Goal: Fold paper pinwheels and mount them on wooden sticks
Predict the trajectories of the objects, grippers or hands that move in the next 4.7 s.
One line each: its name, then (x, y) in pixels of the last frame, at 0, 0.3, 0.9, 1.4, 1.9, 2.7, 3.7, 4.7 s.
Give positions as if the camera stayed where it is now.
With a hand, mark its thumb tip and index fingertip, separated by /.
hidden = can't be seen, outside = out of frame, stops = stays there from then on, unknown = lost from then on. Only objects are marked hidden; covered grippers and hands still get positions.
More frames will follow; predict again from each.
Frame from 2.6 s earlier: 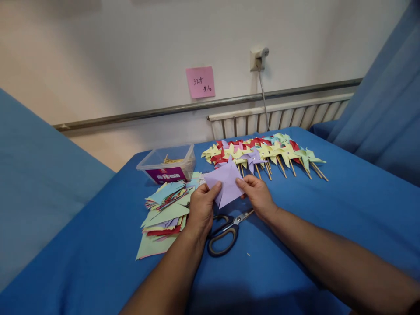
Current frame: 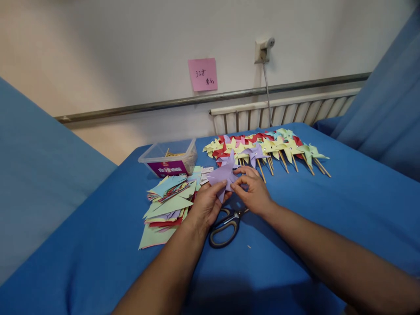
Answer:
purple paper pinwheel sheet: (224, 178) (225, 178) (225, 179) (232, 190) (232, 191) (231, 185) (225, 178) (226, 181)
left hand: (229, 181)/(226, 175) (231, 183)/(227, 177) (232, 184)/(228, 178) (233, 194)/(234, 189) (234, 196)/(234, 191) (233, 188)/(227, 189) (228, 183)/(222, 186) (232, 186)/(225, 189)
right hand: (233, 185)/(234, 190) (232, 185)/(234, 190) (232, 185)/(235, 191) (237, 180)/(240, 171) (231, 190)/(233, 182) (233, 182)/(236, 179) (231, 188)/(233, 192) (233, 187)/(237, 192)

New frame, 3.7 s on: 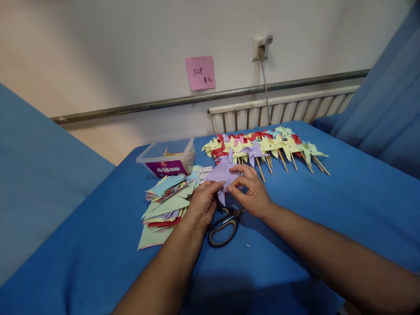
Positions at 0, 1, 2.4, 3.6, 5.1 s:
purple paper pinwheel sheet: (223, 178) (225, 180) (234, 199) (232, 186) (225, 181)
left hand: (227, 183)/(220, 185) (231, 185)/(223, 188) (232, 204)/(229, 203) (231, 187)/(231, 185) (228, 184)/(226, 179)
right hand: (229, 187)/(231, 191) (231, 186)/(235, 192) (232, 201)/(228, 185) (232, 182)/(235, 175) (232, 185)/(235, 189)

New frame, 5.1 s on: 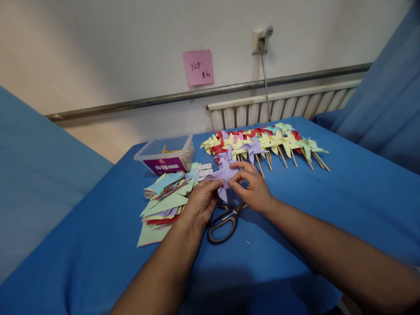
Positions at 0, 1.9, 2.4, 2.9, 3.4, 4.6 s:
purple paper pinwheel sheet: (224, 179) (225, 183) (234, 200) (231, 178) (231, 181) (221, 177)
left hand: (227, 181)/(225, 176) (229, 185)/(225, 187) (232, 200)/(230, 200) (230, 180)/(227, 179) (232, 184)/(227, 184) (223, 179)/(221, 174)
right hand: (231, 182)/(233, 186) (232, 181)/(235, 182) (231, 196)/(228, 185) (233, 174)/(240, 171) (231, 178)/(236, 174) (227, 186)/(228, 187)

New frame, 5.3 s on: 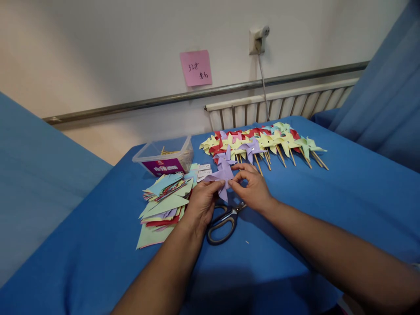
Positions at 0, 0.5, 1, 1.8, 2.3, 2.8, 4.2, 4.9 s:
purple paper pinwheel sheet: (223, 179) (224, 178) (224, 179) (224, 179) (213, 172) (195, 167) (196, 169) (220, 176)
left hand: (228, 183)/(225, 179) (229, 183)/(226, 180) (229, 183)/(226, 181) (228, 184)/(225, 185) (214, 175)/(213, 175) (197, 169)/(193, 166) (198, 171)/(195, 168) (223, 177)/(223, 178)
right hand: (231, 181)/(234, 186) (230, 181)/(234, 186) (230, 180)/(233, 186) (230, 180)/(235, 188) (236, 172)/(236, 174) (220, 188)/(215, 188) (214, 182)/(215, 185) (245, 190)/(241, 193)

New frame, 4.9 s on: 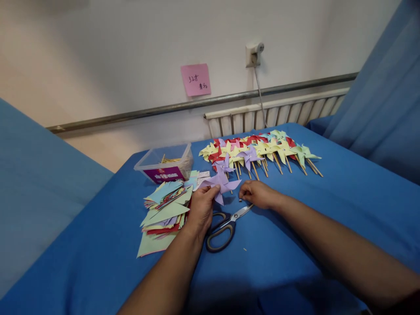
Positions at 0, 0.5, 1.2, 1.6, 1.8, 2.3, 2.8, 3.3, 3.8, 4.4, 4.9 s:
purple paper pinwheel sheet: (220, 184) (220, 183) (222, 184) (221, 185) (224, 186) (226, 185) (227, 185) stops
left hand: (222, 185)/(222, 186) (222, 185)/(223, 185) (223, 187)/(222, 188) (223, 187)/(221, 190) (228, 188)/(226, 192) (231, 189)/(229, 191) stops
right hand: (244, 197)/(241, 199) (243, 199)/(242, 201) (244, 198)/(243, 199) (239, 194)/(240, 195) (234, 190)/(234, 191) (234, 188)/(234, 189) (235, 188)/(235, 191) (235, 189)/(235, 191) (234, 189)/(235, 190) (231, 190)/(232, 181) (232, 190)/(232, 189)

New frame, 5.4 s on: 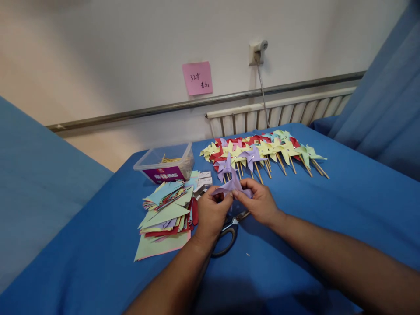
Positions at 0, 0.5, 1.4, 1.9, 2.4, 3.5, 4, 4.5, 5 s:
purple paper pinwheel sheet: (233, 186) (233, 187) (234, 189) (232, 188) (232, 188) (221, 177) (224, 183) (230, 189) (229, 189)
left hand: (235, 194)/(229, 193) (235, 194)/(230, 194) (236, 193)/(232, 192) (235, 192)/(231, 192) (236, 193)/(232, 192) (226, 189)/(226, 185) (228, 189)/(228, 187) (233, 193)/(233, 192) (231, 191)/(230, 192)
right hand: (234, 192)/(235, 191) (234, 193)/(234, 190) (234, 191)/(236, 191) (234, 192)/(237, 194) (233, 191)/(236, 194) (226, 200)/(222, 186) (236, 188)/(236, 181) (233, 189)/(237, 194) (235, 186)/(238, 195)

